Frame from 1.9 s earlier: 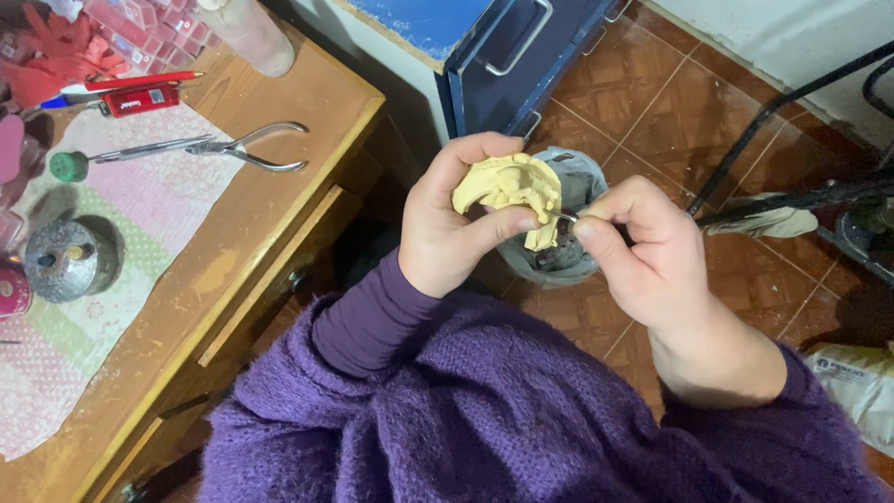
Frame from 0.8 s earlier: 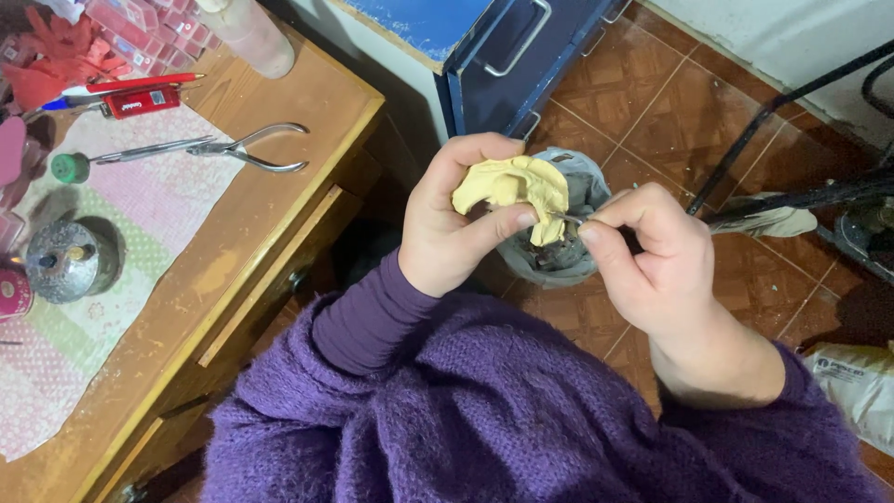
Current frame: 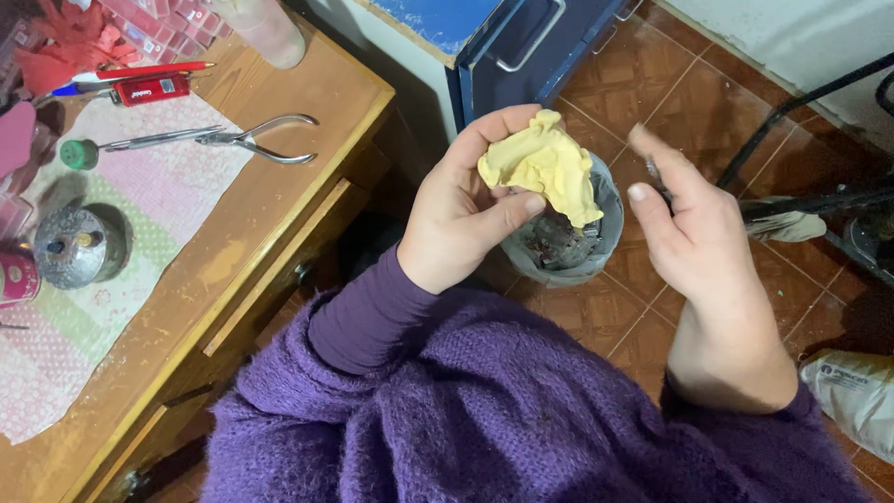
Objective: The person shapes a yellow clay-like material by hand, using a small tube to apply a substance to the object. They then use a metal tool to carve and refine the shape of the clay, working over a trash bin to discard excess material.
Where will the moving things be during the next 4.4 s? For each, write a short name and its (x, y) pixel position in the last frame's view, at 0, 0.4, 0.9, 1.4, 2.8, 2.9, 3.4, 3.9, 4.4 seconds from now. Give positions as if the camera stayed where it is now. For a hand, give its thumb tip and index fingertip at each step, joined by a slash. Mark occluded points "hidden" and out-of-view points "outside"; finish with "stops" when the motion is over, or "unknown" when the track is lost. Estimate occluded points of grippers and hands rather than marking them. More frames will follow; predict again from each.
yellow dental plaster model: (545, 165) (550, 176) (543, 198) (547, 199) (536, 236) (534, 240) (535, 175) (500, 176) (511, 180)
metal carving tool: (661, 186) (681, 196) (661, 170) (669, 173) (623, 168) (612, 171) (633, 151) (641, 146) (614, 178)
left hand: (541, 208)/(534, 116) (537, 212)/(542, 127) (532, 211)/(544, 145) (525, 210)/(559, 161) (536, 226)/(538, 182) (537, 224)/(539, 189) (488, 243)/(492, 92) (520, 236)/(473, 108) (513, 225)/(489, 165)
right hand: (642, 194)/(642, 141) (635, 202)/(648, 204) (654, 180)/(636, 169) (649, 185)/(630, 173) (606, 188)/(577, 159) (587, 197)/(567, 162) (603, 154)/(603, 140) (624, 150)/(608, 140) (596, 184)/(575, 178)

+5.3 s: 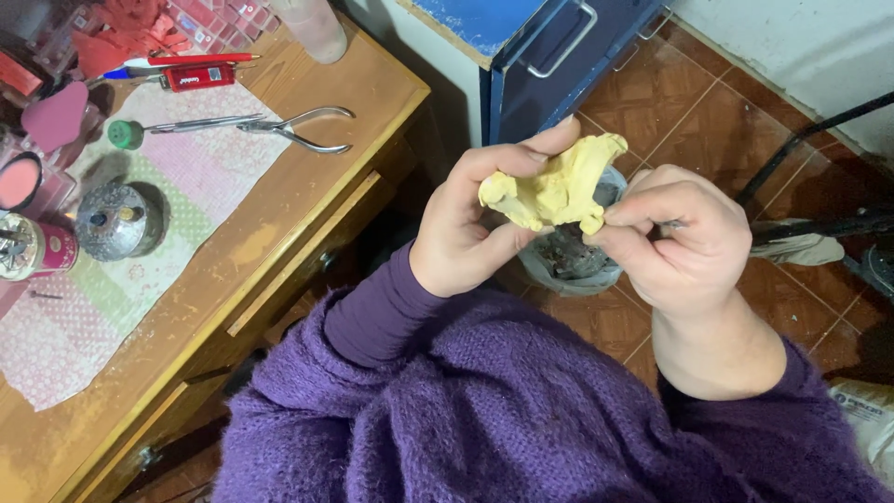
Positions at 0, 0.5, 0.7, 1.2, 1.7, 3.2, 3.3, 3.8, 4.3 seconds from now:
yellow dental plaster model: (556, 189) (555, 198) (553, 200) (546, 195) (531, 180) (534, 199) (533, 199) (534, 197) (531, 188)
metal carving tool: (659, 228) (653, 245) (652, 248) (644, 222) (616, 173) (620, 201) (619, 202) (616, 195) (607, 181)
left hand: (537, 230)/(534, 169) (533, 235)/(534, 178) (536, 236)/(533, 177) (538, 256)/(534, 142) (533, 225)/(527, 149) (544, 259)/(520, 154) (544, 258)/(519, 151) (541, 255)/(516, 151) (548, 247)/(513, 151)
right hand: (586, 231)/(618, 217) (573, 246)/(608, 233) (573, 247)/(607, 236) (578, 234)/(613, 209) (572, 193)/(624, 187) (560, 230)/(625, 197) (559, 230)/(623, 197) (560, 228)/(616, 193) (563, 201)/(617, 189)

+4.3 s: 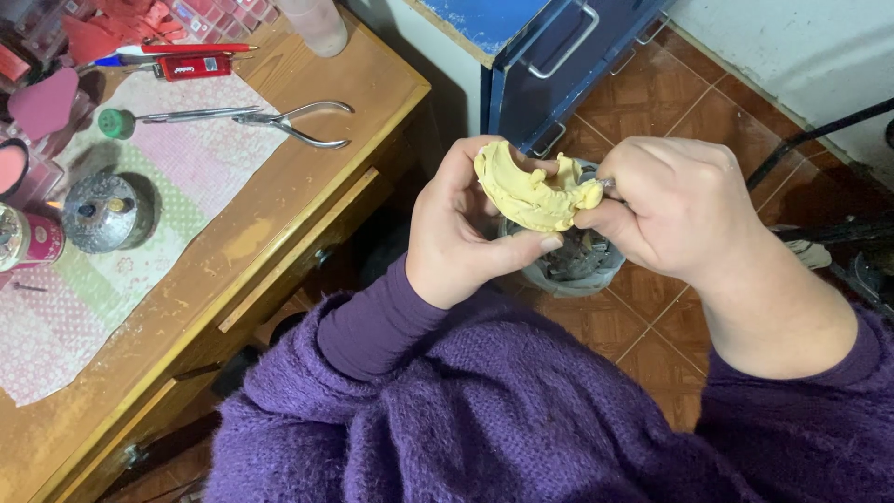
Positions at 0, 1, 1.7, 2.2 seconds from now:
right hand: (565, 204)/(618, 194) (564, 182)/(619, 197) (560, 180)/(620, 200) (554, 184)/(616, 190)

